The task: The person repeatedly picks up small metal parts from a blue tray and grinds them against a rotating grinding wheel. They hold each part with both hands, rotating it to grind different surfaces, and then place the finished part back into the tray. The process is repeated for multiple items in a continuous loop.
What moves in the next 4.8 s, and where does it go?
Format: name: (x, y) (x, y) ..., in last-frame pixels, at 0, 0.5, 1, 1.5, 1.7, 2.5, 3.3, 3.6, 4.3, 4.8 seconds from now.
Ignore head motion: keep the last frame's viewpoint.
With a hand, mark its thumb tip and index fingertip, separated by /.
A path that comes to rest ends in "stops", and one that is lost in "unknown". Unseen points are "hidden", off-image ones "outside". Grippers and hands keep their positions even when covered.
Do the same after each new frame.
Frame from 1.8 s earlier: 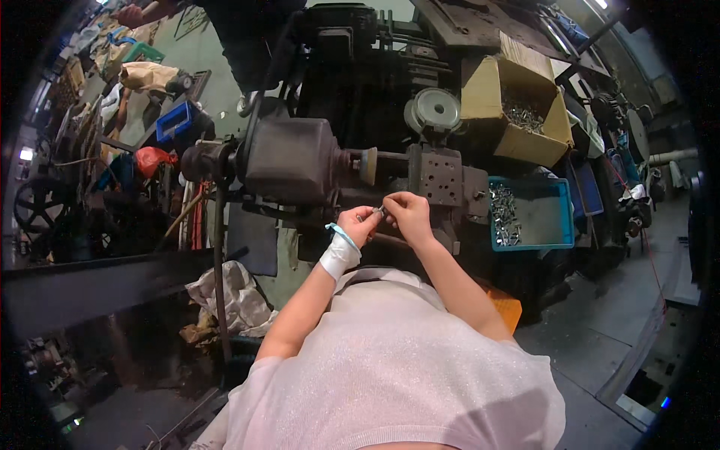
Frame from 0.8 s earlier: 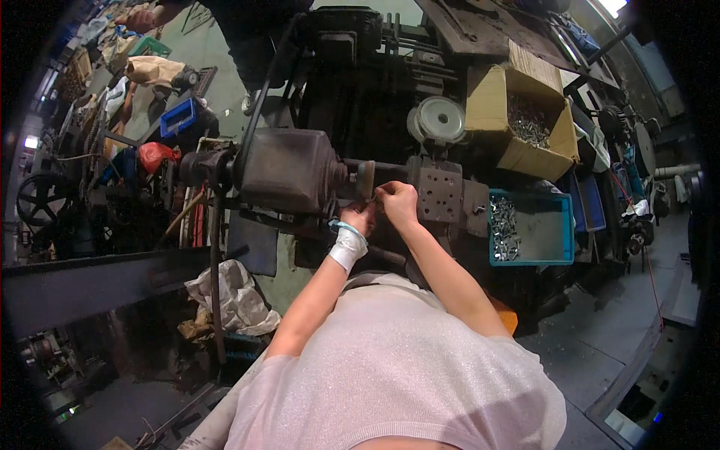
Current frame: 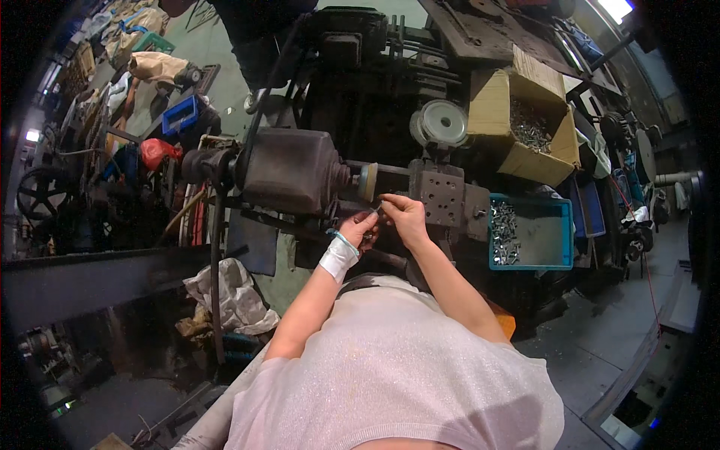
small silver metal part: hidden hidden hidden (365, 233) (365, 234) (381, 225) (378, 213) (373, 205) (377, 207) (376, 211)
left hand: (374, 214)/(376, 220) (379, 207)/(377, 215) (377, 212)/(377, 218) (354, 215)/(371, 223) (355, 214)/(372, 222) (377, 227)/(380, 228) (377, 215)/(378, 220) (374, 207)/(374, 213) (372, 209)/(376, 217) (379, 212)/(380, 218)
right hand: (384, 203)/(381, 200) (380, 195)/(381, 195) (380, 192)/(381, 191) (373, 242)/(374, 232) (372, 243)/(371, 234) (387, 219)/(386, 218) (384, 203)/(384, 205) (381, 194)/(382, 194) (385, 198)/(381, 197) (383, 202)/(382, 200)

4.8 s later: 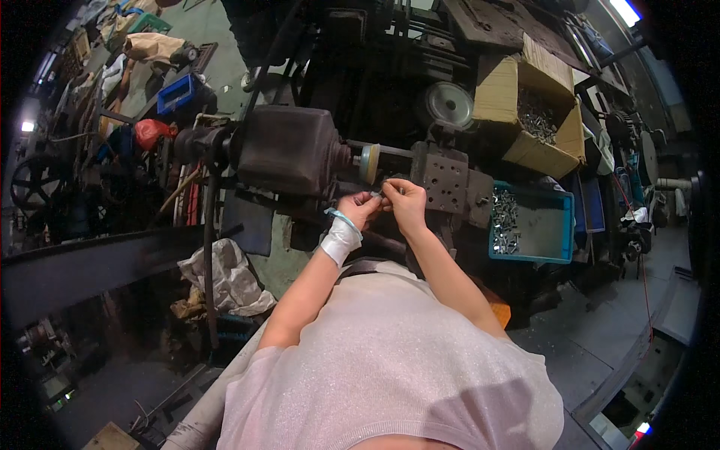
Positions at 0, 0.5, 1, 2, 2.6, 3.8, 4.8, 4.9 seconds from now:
small silver metal part: hidden hidden (368, 210) (374, 189) (373, 185) (373, 187) hidden hidden
left hand: (380, 195)/(381, 201) (377, 188)/(376, 191) (374, 213)/(377, 204) (377, 190)/(378, 200) (377, 189)/(379, 195) (375, 187)/(375, 193) (358, 201)/(363, 193) (364, 206)/(369, 199)
right hand: (384, 185)/(383, 182) (382, 176)/(381, 175) (389, 195)/(383, 193) (381, 181)/(381, 180) (379, 176)/(379, 175) (380, 176)/(379, 175) (380, 207)/(379, 211) (383, 204)/(382, 209)

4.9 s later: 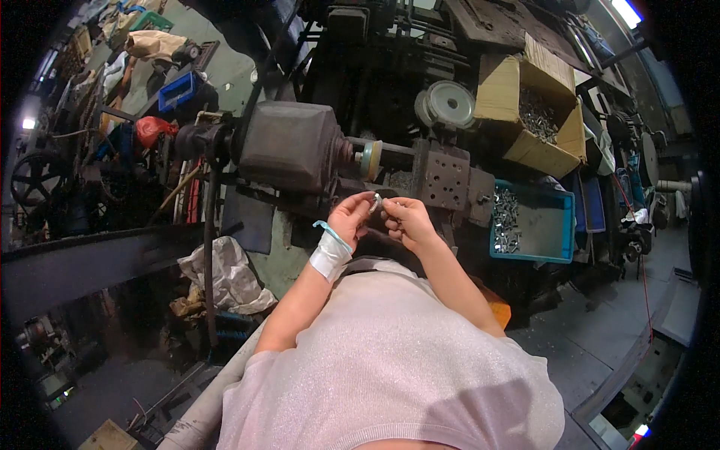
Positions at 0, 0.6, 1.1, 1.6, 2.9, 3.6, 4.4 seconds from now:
small silver metal part: (375, 204) (379, 195) (374, 184) (377, 185) (375, 182) hidden hidden
small silver metal part: hidden hidden hidden hidden hidden (363, 213) (376, 186)
left hand: (366, 202)/(371, 195) (379, 199)/(380, 201) (376, 185)/(377, 192) (377, 187)/(379, 197) (378, 186)/(378, 192) (351, 197)/(356, 189) (376, 188)/(378, 192)
right hand: (385, 201)/(384, 206) (388, 192)/(388, 191) (383, 174)/(385, 171) (386, 177)/(385, 176) (383, 174)/(383, 170) (368, 222)/(372, 218) (384, 179)/(385, 177)

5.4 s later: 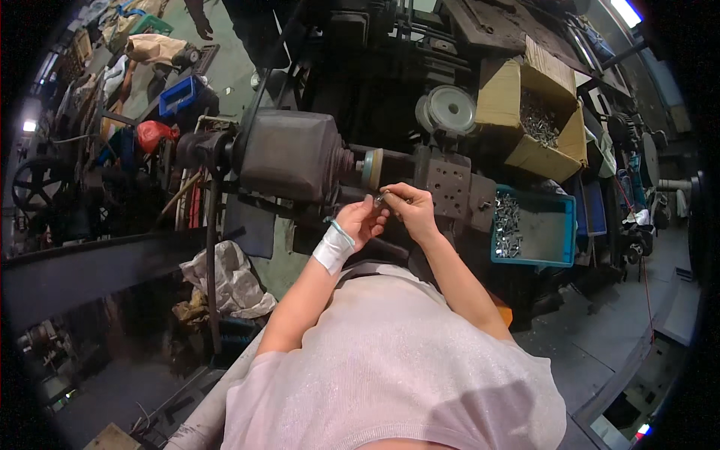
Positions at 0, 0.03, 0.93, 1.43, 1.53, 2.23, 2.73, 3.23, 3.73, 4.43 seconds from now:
handful of small silver metal parts: hidden hidden hidden hidden hidden hidden (502, 214) (502, 214) (500, 217) (516, 229)
left hand: (371, 198)/(379, 204) (372, 198)/(380, 204) (377, 193)/(378, 193) (386, 208)/(385, 202) (388, 210)/(387, 202) (369, 226)/(372, 228) (358, 239)/(360, 241) (366, 240)/(367, 242) (367, 233)/(370, 235) (376, 225)/(377, 227)
right hand: (388, 195)/(384, 191) (388, 196)/(384, 192) (384, 181)/(384, 178) (398, 203)/(395, 197) (401, 204)/(398, 199) (569, 138)/(567, 148) (497, 218)/(500, 202) (497, 224)/(503, 206) (501, 221)/(503, 210) (524, 220)/(520, 223)

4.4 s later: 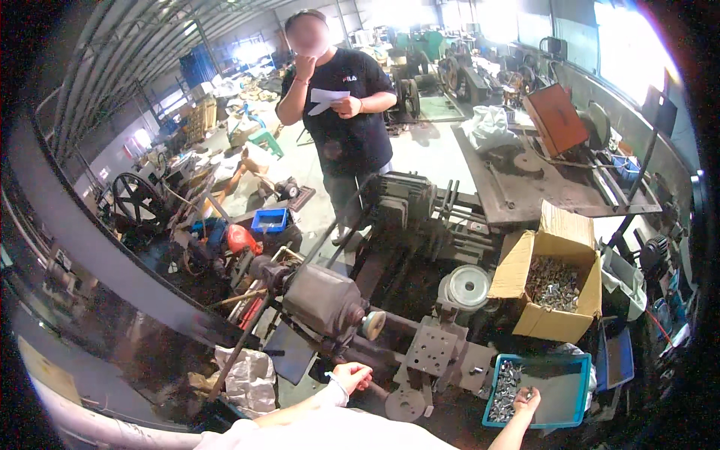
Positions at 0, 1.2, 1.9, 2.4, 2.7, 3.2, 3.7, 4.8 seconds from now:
handful of small silver metal parts: (524, 396) (369, 375) (330, 377) (340, 380) (342, 378) hidden hidden hidden
small silver metal part: hidden hidden hidden (360, 371) (362, 364) (375, 358) (379, 347) (376, 346)
left hand: (369, 369)/(370, 372) (388, 353)/(407, 368) (348, 357)/(357, 370) (355, 362)/(364, 366) (360, 368)/(364, 366) (374, 358)/(374, 360) (378, 347)/(380, 351) (373, 347)/(378, 352)
right hand: (535, 387)/(531, 389) (366, 374)/(371, 365) (330, 376)/(334, 369) (366, 366)/(366, 361) (368, 363)/(369, 358) (381, 352)/(382, 351) (387, 340)/(388, 339) (384, 339)/(384, 338)

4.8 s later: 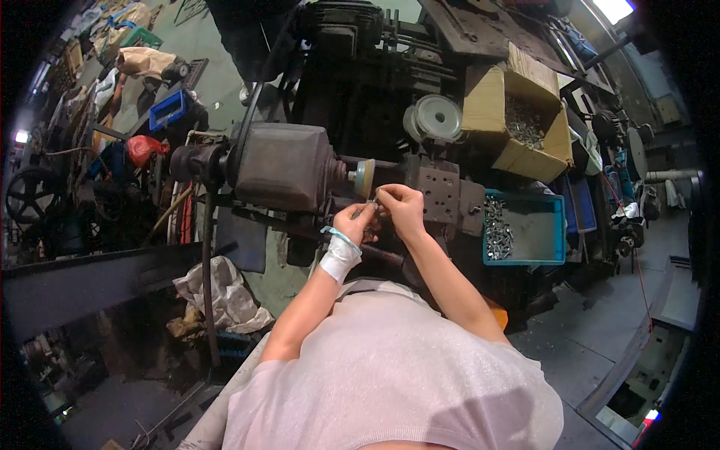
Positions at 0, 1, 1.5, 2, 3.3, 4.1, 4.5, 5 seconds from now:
small silver metal part: hidden hidden hidden (361, 225) (369, 202) (375, 211) (369, 201) (373, 201)
left hand: (371, 205)/(374, 209) (376, 207)/(375, 212) (372, 203)/(370, 209) (347, 203)/(371, 219) (371, 205)/(369, 207) (370, 211)/(372, 216) (371, 204)/(371, 208) (367, 202)/(371, 209)
right hand: (380, 192)/(378, 190) (378, 192)/(378, 191) (376, 188)/(376, 187) (374, 223)/(374, 218) (378, 191)/(377, 189) (383, 202)/(381, 200) (378, 191)/(377, 190) (380, 191)/(377, 190)

